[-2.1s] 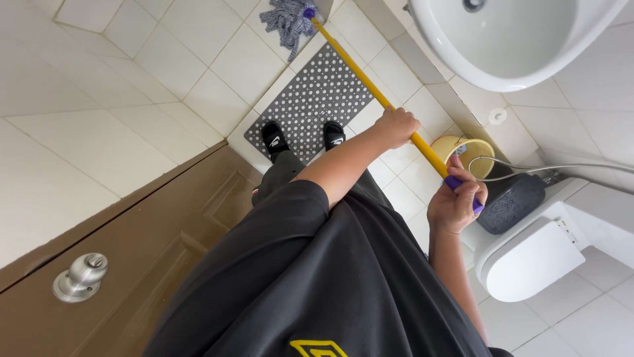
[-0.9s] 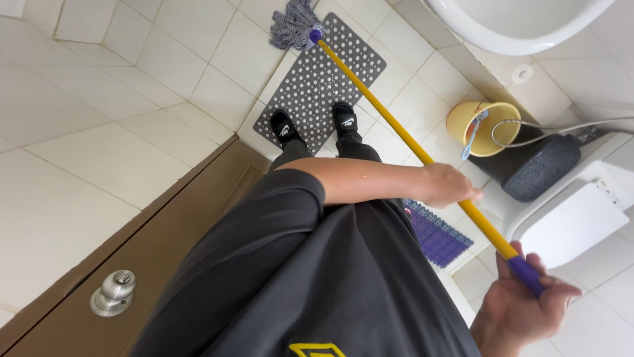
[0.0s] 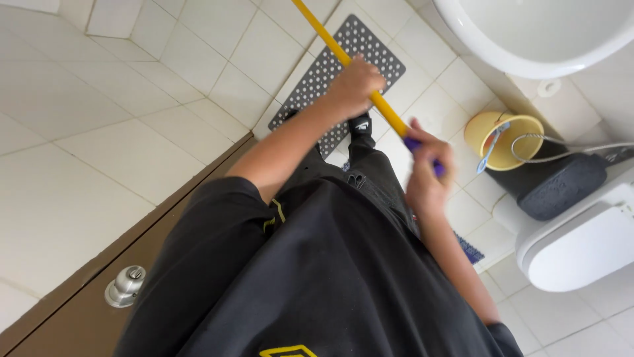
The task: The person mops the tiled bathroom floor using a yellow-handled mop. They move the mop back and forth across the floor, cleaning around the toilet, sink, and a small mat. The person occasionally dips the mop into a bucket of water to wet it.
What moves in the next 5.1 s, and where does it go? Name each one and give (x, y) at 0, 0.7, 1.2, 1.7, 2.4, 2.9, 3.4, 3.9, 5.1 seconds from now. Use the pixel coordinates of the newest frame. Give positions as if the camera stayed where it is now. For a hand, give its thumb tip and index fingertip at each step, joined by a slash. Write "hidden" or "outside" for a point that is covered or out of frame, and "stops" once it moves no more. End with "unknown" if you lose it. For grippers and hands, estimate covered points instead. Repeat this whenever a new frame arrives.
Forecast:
yellow-handled string mop: (325, 36) (296, 56) (166, 89) outside outside outside outside outside (93, 58)
left hand: (369, 88)/(373, 94) (382, 121)/(383, 115) (257, 96)/(247, 95) (39, 113)/(14, 97) outside/(57, 6) outside outside outside (229, 45)/(226, 54)
right hand: (422, 149)/(419, 154) (445, 150)/(432, 158) (244, 186)/(255, 186) (316, 251)/(351, 239) (71, 97)/(85, 85) outside outside outside (216, 105)/(230, 109)

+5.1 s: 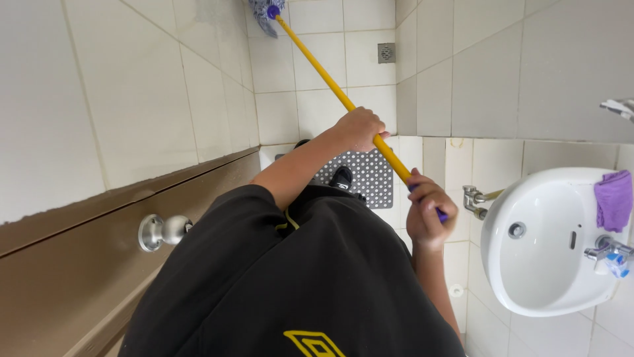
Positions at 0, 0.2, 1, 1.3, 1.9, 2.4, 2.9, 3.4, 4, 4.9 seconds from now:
yellow-handled string mop: (325, 75) (322, 99) (335, 148) (317, 153) (303, 159) (321, 175) (327, 173) (289, 97) (314, 116) (399, 193)
left hand: (384, 139)/(374, 139) (370, 156)/(361, 153) (394, 217)/(392, 207) (377, 214)/(374, 206) (380, 228)/(375, 223) (377, 249)/(377, 245) (380, 250)/(379, 249) (322, 169)/(322, 166) (354, 200)/(357, 191) (421, 286)/(419, 282)
right hand: (422, 206)/(420, 211) (404, 201)/(400, 206) (399, 241)/(401, 245) (375, 237)/(377, 244) (400, 279)/(394, 278) (386, 270)/(380, 267) (390, 274)/(390, 255) (320, 184)/(325, 167) (359, 208)/(362, 194) (434, 304)/(438, 301)

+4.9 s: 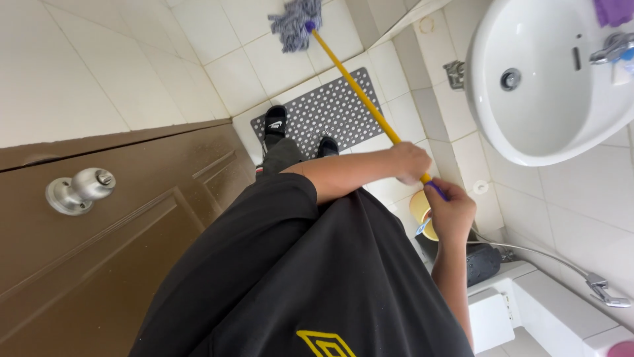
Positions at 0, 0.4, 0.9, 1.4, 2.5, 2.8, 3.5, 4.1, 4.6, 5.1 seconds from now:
yellow-handled string mop: (355, 85) (287, 54) (254, 79) (280, 121) (403, 110) (405, 109) (383, 136) (398, 187) (365, 172) (349, 160)
left hand: (414, 178)/(412, 175) (347, 131)/(338, 129) (353, 121)/(342, 126) (386, 146)/(371, 152) (424, 153)/(417, 145) (414, 169)/(405, 160) (359, 192)/(360, 182) (383, 256)/(381, 247) (384, 245)/(378, 241) (371, 229)/(371, 230)
right hand: (427, 186)/(432, 183) (344, 141)/(351, 131) (341, 140)/(346, 126) (433, 166)/(404, 166) (468, 229)/(466, 231) (450, 226)/(445, 234) (390, 246)/(381, 255) (389, 286)/(389, 277) (381, 282)/(379, 271) (382, 266)/(383, 251)

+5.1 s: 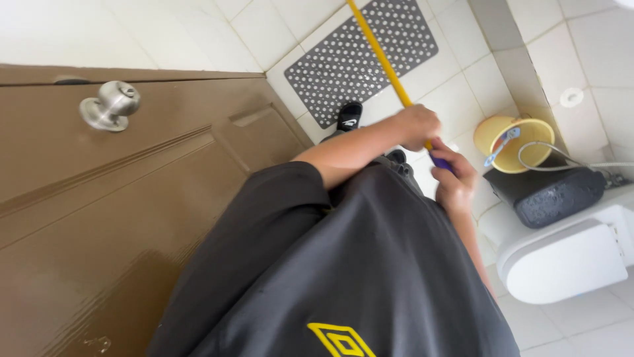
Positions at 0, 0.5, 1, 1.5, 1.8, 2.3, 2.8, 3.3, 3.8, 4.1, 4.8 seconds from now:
yellow-handled string mop: (380, 56) (457, 121) (573, 280) (581, 303) (595, 318) outside outside (590, 354) outside outside outside
left hand: (419, 139)/(419, 140) (505, 191)/(500, 185) outside (532, 344)/(534, 337) (530, 341)/(529, 327) outside outside outside outside outside outside
right hand: (435, 173)/(435, 155) (521, 247)/(524, 250) outside outside outside outside outside outside outside outside outside

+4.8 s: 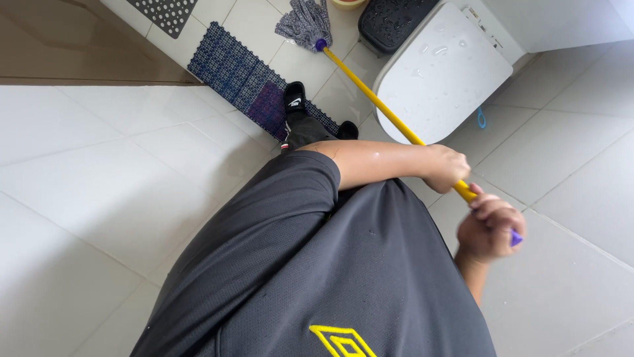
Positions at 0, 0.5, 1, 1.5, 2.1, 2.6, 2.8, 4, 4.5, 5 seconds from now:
yellow-handled string mop: (376, 101) (364, 88) (302, 44) (316, 77) (321, 83) (303, 12) outside outside outside outside
left hand: (452, 183)/(454, 184) (437, 162)/(438, 162) (353, 106)/(350, 103) (400, 152)/(395, 147) (390, 171)/(385, 164) (363, 104)/(356, 98) (349, 72)/(345, 69) outside outside outside
right hand: (524, 226)/(498, 225) (497, 191)/(479, 194) (349, 143)/(355, 139) (407, 193)/(404, 202) (380, 206)/(388, 214) (346, 137)/(352, 145) (330, 100)/(339, 108) outside outside outside

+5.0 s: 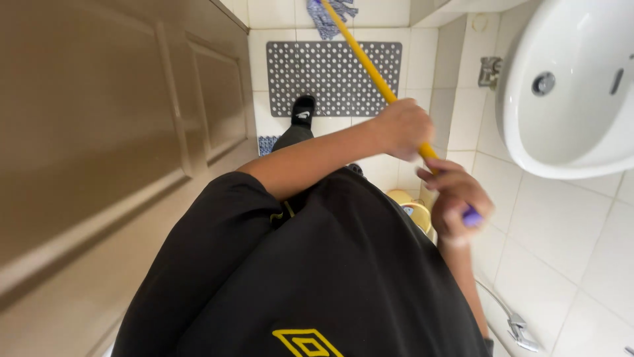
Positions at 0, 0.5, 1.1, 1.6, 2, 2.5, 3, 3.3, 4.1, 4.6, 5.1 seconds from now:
yellow-handled string mop: (365, 60) outside (390, 57) outside outside outside (256, 5) outside outside outside outside
left hand: (411, 150)/(409, 145) (368, 72)/(372, 73) (427, 160)/(429, 157) (398, 35)/(406, 14) outside outside (271, 187)/(294, 171) (197, 141)/(220, 128) (228, 37)/(243, 23) (214, 106)/(238, 102) (224, 117)/(240, 114)
right hand: (454, 202)/(443, 197) (387, 84)/(383, 93) (468, 190)/(459, 192) (385, 30)/(390, 22) outside outside (293, 112)/(294, 108) (243, 97)/(251, 89) (254, 2)/outside (259, 58)/(250, 50) (278, 67)/(275, 62)

